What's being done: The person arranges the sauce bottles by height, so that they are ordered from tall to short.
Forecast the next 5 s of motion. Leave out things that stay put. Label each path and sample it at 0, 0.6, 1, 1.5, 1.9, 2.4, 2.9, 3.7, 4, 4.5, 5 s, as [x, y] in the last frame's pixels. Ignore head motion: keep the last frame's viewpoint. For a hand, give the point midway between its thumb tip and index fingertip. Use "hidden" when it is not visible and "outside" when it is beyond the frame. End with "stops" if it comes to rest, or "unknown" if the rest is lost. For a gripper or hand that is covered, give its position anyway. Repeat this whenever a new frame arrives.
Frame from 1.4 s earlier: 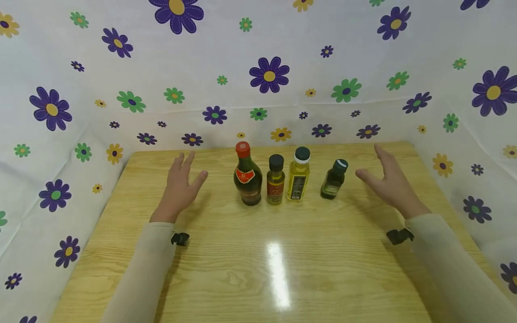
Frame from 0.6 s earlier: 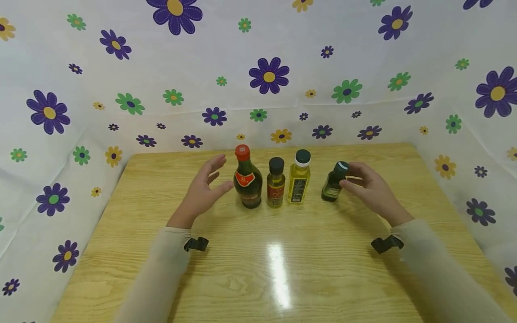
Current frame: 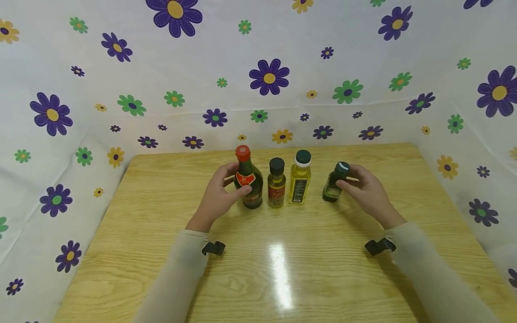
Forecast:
large green bottle with red cap: [249, 181] [248, 181] [248, 182] [248, 181] [248, 181] [248, 181] [248, 182] [236, 170] [234, 168] [235, 165] [234, 162]
left hand: [247, 174] [249, 176] [249, 176] [251, 177] [252, 178] [252, 178] [251, 178] [240, 168] [239, 166] [238, 162] [238, 160]

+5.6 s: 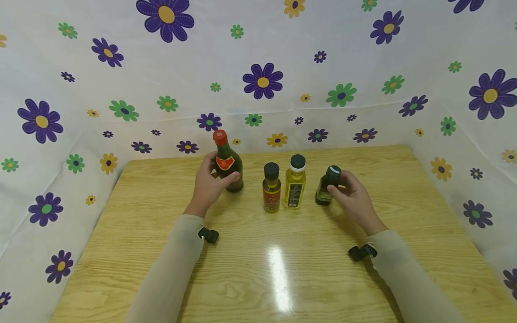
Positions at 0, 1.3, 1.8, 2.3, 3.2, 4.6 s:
left hand: [232, 162] [233, 158] [233, 160] [233, 160] [227, 159] [273, 184]

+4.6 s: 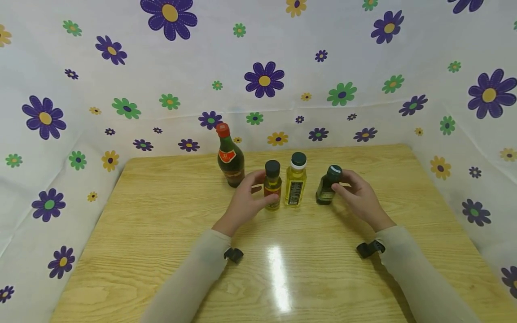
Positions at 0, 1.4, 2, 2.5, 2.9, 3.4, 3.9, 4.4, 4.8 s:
yellow oil bottle with white collar: [296, 181] [296, 181] [296, 181] [295, 181] [295, 181] [294, 166] [282, 154] [271, 155] [266, 156]
right hand: [332, 179] [343, 172] [311, 154] [295, 163] [294, 163] [294, 146] [280, 134] [269, 140] [264, 140]

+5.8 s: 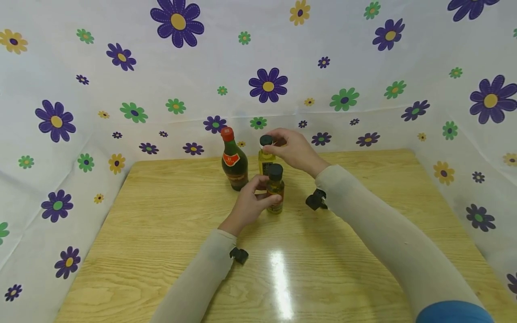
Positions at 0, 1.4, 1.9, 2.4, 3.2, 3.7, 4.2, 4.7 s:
red-labelled oil bottle with black cap: [275, 190] [275, 190] [275, 190] [275, 190] [276, 190] [275, 190] [277, 191] [295, 188]
left hand: [277, 187] [277, 188] [277, 188] [278, 187] [278, 181] [279, 182] [280, 187] [299, 183]
right hand: [265, 145] [337, 167] [333, 179] stops

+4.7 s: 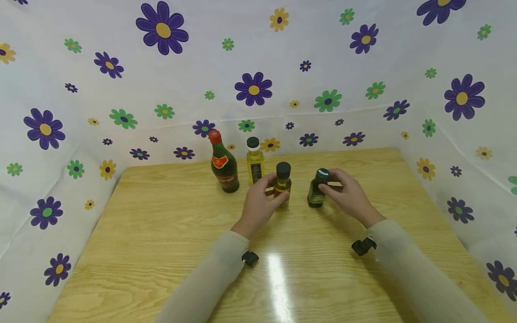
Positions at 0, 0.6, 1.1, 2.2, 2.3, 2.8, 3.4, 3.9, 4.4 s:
red-labelled oil bottle with black cap: [282, 188] [291, 170] stops
left hand: [285, 183] [295, 167] [294, 164] [292, 165] [291, 165] [290, 164] [290, 164] [286, 175] [228, 166]

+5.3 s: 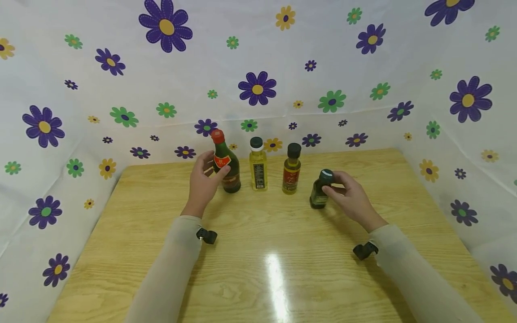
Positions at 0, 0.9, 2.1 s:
small dark green bottle: [321, 190] [322, 188] [322, 171]
right hand: [324, 181] [324, 179] [324, 162]

